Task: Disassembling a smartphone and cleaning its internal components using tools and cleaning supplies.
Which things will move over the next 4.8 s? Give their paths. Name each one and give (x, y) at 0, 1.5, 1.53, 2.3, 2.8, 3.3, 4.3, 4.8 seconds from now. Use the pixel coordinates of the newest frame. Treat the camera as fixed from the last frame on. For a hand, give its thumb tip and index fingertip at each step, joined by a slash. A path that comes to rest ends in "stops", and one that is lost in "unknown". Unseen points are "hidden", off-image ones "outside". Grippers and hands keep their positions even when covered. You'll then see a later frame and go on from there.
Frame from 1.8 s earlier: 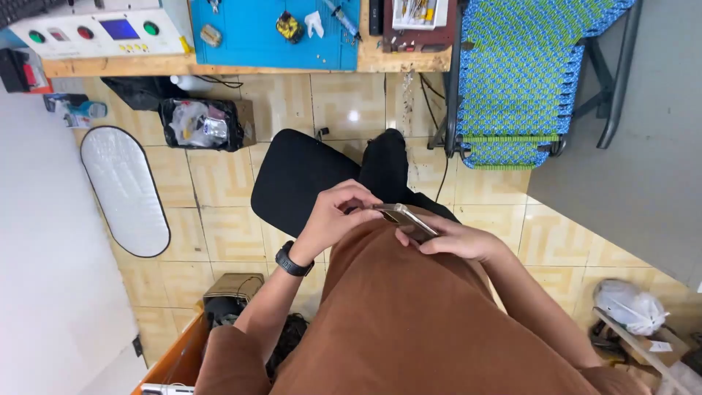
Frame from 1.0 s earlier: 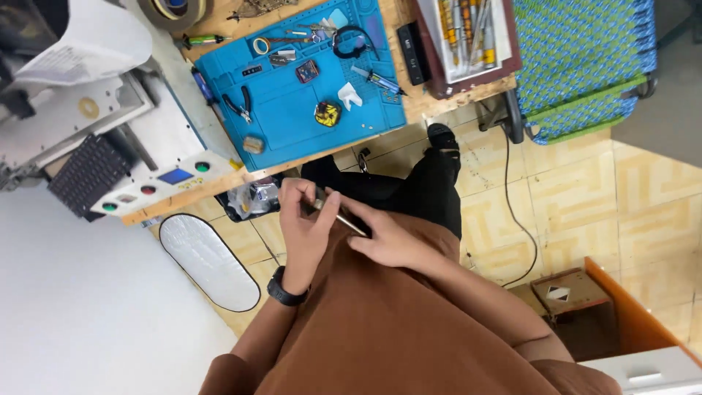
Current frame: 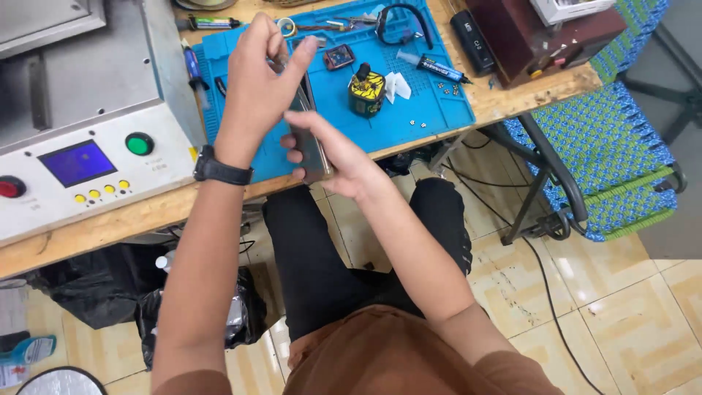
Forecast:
yellowed clear phone case: (303, 123) (136, 79) (135, 77) (149, 73) hidden hidden (109, 84) (109, 84)
left hand: (308, 47)/(273, 60) (128, 139)/(124, 111) (126, 140)/(122, 113) (134, 145)/(134, 211) (356, 295)/(350, 274) (353, 250)/(389, 284) (340, 151)/(312, 126) (328, 164)/(314, 138)
right hand: (285, 118)/(291, 130) (333, 119)/(346, 128) (357, 117)/(365, 127) (425, 120)/(425, 120) (465, 104)/(463, 103) (425, 121)/(430, 117) (472, 99)/(475, 97) (354, 151)/(349, 139)

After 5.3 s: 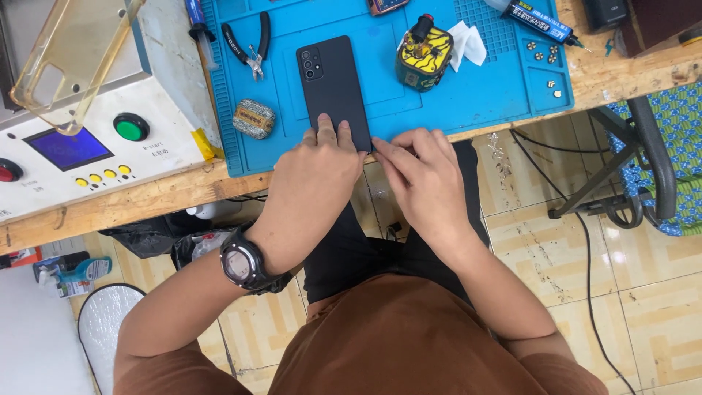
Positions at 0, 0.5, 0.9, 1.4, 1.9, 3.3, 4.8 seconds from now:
black smartphone: (335, 97) (333, 102) (349, 98) (360, 109) (360, 109) (344, 79) (336, 79)
black phone back cover: (335, 97) (333, 102) (350, 96) (363, 109) (364, 109) stops
yellow and black dispenser bottle: (423, 57) (423, 57) (423, 57) (423, 57) (423, 57) outside hidden
left hand: (351, 153)/(342, 125) (322, 84)/(323, 64) (339, 63)/(332, 44) (331, 137)/(336, 69) (331, 137)/(338, 70) (328, 125)/(335, 66) (351, 130)/(319, 84)
right hand: (381, 154)/(374, 137) (309, 158)/(367, 102) (354, 150)/(380, 79) (390, 151)/(376, 74) (392, 153)/(379, 76) outside (372, 92)/(357, 61)

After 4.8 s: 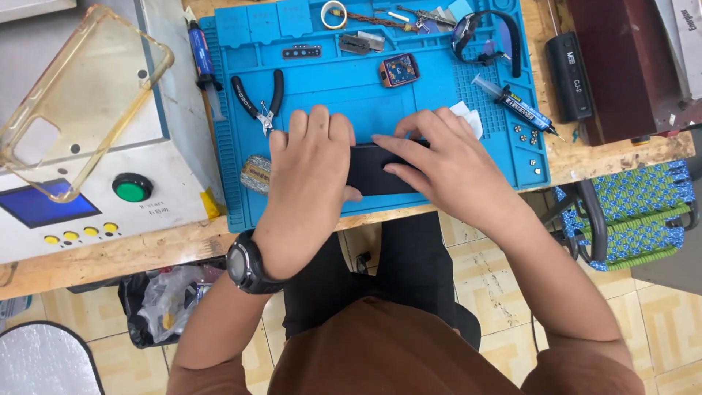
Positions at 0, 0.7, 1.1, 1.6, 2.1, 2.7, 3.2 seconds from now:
black smartphone: (375, 169) (375, 218) (375, 218) (375, 218) (375, 218) (375, 218) (368, 169)
black phone back cover: (375, 169) (381, 244) (397, 201) (429, 187) (413, 188) (388, 240) (476, 113)
left hand: (360, 192)/(339, 154) (356, 262)/(368, 261) (385, 270)/(357, 220) (409, 301)/(384, 246) (424, 306)/(401, 258) (364, 261)/(358, 226) (346, 205)/(334, 176)
right hand: (390, 167)/(380, 139) (416, 232)/(399, 214) (436, 248)/(424, 239) (458, 262)/(450, 251) (451, 262)/(444, 249) (433, 294)/(429, 283) (521, 127)/(511, 115)

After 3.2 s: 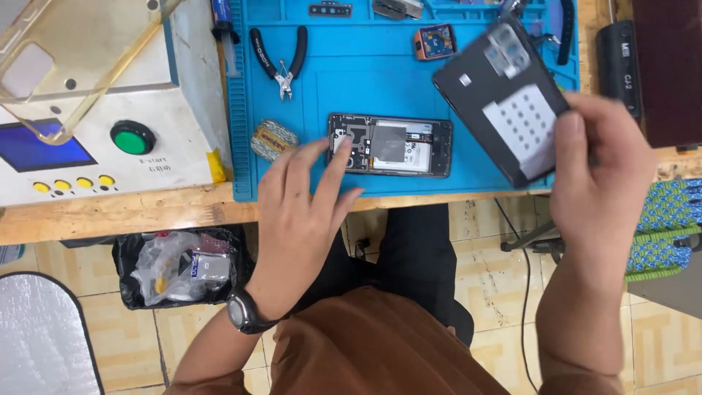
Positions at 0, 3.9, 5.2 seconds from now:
black smartphone: (389, 146) (342, 77) (366, 164)
black phone back cover: (505, 102) (362, 24) (362, 24)
black electric glue remover with metal rod: (620, 64) (620, 64) (670, 94)
left hand: (359, 184)/(351, 149) (405, 219)/(394, 217) (356, 149)/(350, 105)

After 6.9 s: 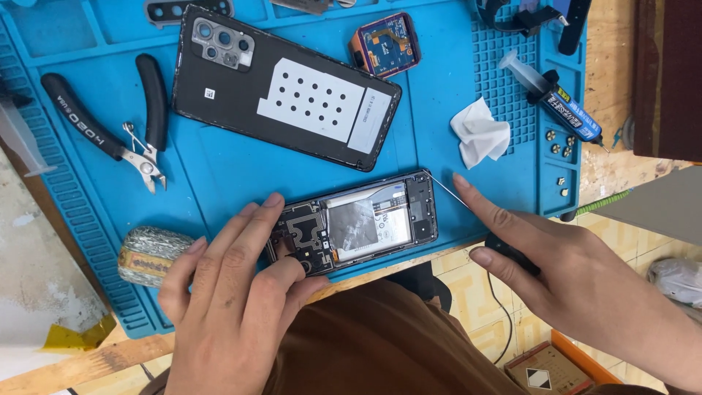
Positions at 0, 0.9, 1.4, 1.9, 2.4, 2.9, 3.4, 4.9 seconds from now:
black smartphone: (353, 224) (355, 224) (355, 223) (356, 223) (357, 226) (358, 231) (353, 232) (341, 257)
black electric glue remover with metal rod: (514, 255) (514, 251) (513, 249) (510, 247) (504, 250) (497, 256) (497, 254) outside
left hand: (330, 277)/(291, 280) (326, 278)/(289, 285) (325, 276)/(290, 283) (325, 277)/(289, 283) (329, 284)/(294, 285) (329, 289)/(289, 292) (328, 291)/(273, 297) outside
right hand: (478, 265)/(460, 175) (475, 265)/(456, 176) (475, 264)/(453, 175) (469, 265)/(447, 177) (462, 268)/(439, 178) (453, 273)/(429, 184) (450, 274)/(428, 183) outside

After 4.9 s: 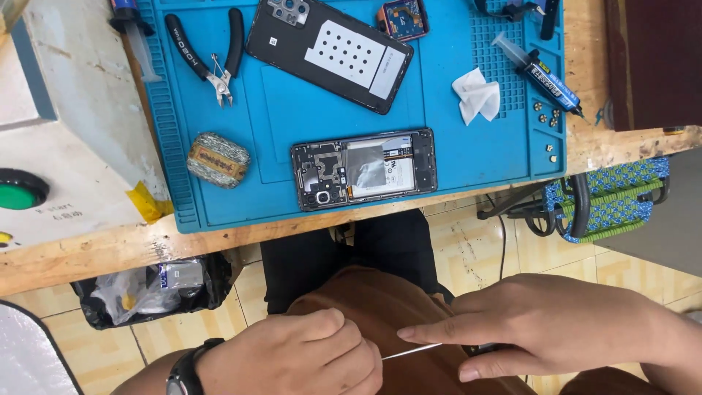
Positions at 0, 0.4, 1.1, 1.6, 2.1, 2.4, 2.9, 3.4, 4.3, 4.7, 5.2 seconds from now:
black smartphone: (364, 169) (364, 169) (353, 164) (355, 164) (353, 162) (354, 163) (355, 163) (357, 165) (356, 161) (350, 165) (350, 165)
black electric glue remover with metal rod: (488, 349) (527, 281) (498, 181) (493, 175) (488, 177) (485, 178) (485, 178) (479, 178) (460, 180) (453, 177) (449, 189)
left hand: (371, 358)/(359, 356) (322, 348)/(326, 347) (424, 227)/(409, 242) (423, 223)/(412, 238) (415, 231)/(406, 245) (415, 231)/(406, 244) (412, 228)/(406, 242) (417, 228)/(407, 242) (393, 242)/(386, 253) (376, 285)/(374, 285) (434, 286)/(424, 231)
right hand: (461, 372)/(401, 338) (497, 299)/(446, 251) (470, 200)/(434, 139) (466, 196)/(433, 132) (463, 199)/(428, 134) (460, 200)/(425, 134) (458, 199)/(424, 135) (454, 198)/(418, 133) (439, 205)/(399, 140) (433, 199)/(397, 134) (436, 159)/(417, 84)

